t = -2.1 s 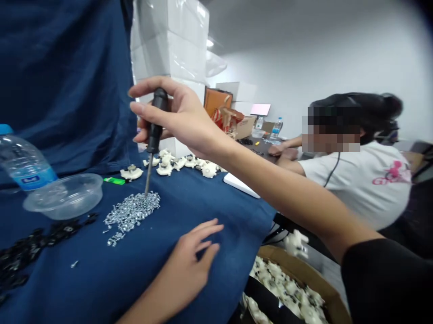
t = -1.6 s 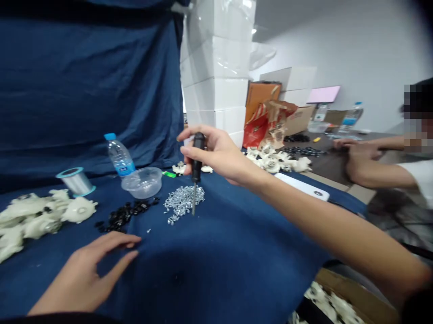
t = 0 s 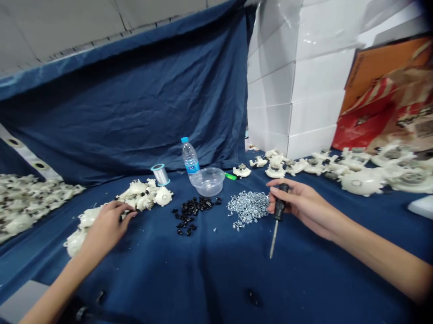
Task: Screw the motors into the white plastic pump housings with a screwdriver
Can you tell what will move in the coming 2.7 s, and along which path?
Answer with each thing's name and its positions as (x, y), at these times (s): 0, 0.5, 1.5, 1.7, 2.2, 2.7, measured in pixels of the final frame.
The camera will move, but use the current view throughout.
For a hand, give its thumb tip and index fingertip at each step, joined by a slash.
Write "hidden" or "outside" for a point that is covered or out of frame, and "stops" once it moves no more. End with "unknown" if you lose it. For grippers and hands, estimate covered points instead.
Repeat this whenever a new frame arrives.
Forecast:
black-handled screwdriver: (278, 216) (279, 218) (273, 231) (275, 234) (277, 238) (277, 239)
white pump housing with motor: hidden (100, 228) (266, 249) (264, 254) (269, 264) (267, 265)
left hand: (137, 212)/(134, 210) (124, 231)/(120, 234) (243, 238)/(243, 236) (235, 243)/(237, 237) (239, 252)/(247, 243) (241, 265)/(248, 253)
right hand: (266, 188)/(268, 185) (266, 190)/(267, 187) (263, 244)/(254, 234) (265, 247)/(253, 239) (268, 263)/(256, 246) (267, 261)/(256, 247)

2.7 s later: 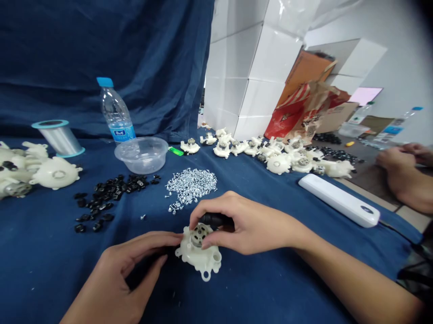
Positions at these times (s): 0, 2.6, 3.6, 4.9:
black-handled screwdriver: (215, 220) (216, 186) (220, 188) (204, 243)
white pump housing with motor: (200, 250) hidden (199, 252) (192, 255)
right hand: (200, 248)/(190, 233) (205, 194)/(206, 188) (207, 198)/(209, 195) (183, 254)/(174, 268)

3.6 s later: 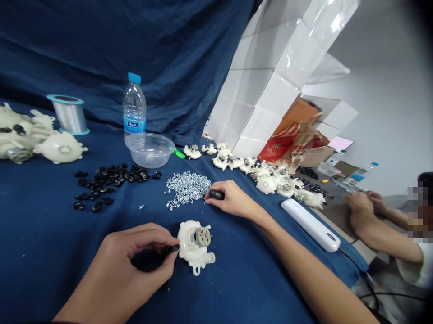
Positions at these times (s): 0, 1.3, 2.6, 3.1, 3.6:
black-handled screwdriver: (216, 194) (205, 235) (206, 228) (203, 219) (240, 186)
right hand: (203, 201)/(205, 199) (183, 244)/(175, 252) (180, 240)/(179, 251) (170, 249)/(180, 239) (251, 170)/(221, 156)

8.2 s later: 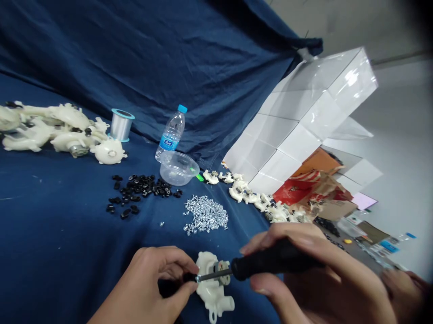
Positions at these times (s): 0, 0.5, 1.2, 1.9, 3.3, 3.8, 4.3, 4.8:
black-handled screwdriver: hidden (261, 256) (270, 257) (279, 247) (269, 250) stops
small silver screw: (198, 278) (200, 277) (206, 277) (217, 281) (211, 286) (208, 284) (211, 285) (207, 284)
left hand: (199, 277)/(201, 278) (199, 277)/(199, 277) (199, 278)/(197, 275) (199, 281)/(192, 273) (198, 283)/(198, 283) (196, 282)/(200, 286) (195, 283)/(205, 285) (196, 280)/(209, 281)

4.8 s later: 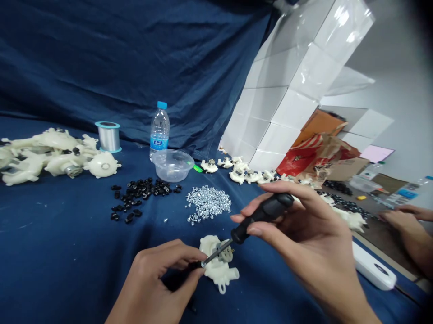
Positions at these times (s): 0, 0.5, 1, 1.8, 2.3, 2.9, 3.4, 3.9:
black-handled screwdriver: (249, 226) (262, 230) (262, 232) outside outside (237, 215) (236, 219) (241, 213)
white pump housing with motor: (219, 262) (222, 266) (221, 267) outside hidden hidden hidden hidden
white pump housing with motor: hidden hidden hidden hidden hidden hidden (71, 151) (193, 267)
left hand: (201, 263)/(212, 262) (201, 264)/(212, 268) (206, 250)/(204, 241) (348, 321)/(328, 299) outside (26, 162)/(24, 153) (86, 152)/(80, 145) (212, 252)/(193, 231)
right hand: (254, 224)/(268, 187) (265, 222)/(278, 180) (262, 222)/(271, 195) unknown

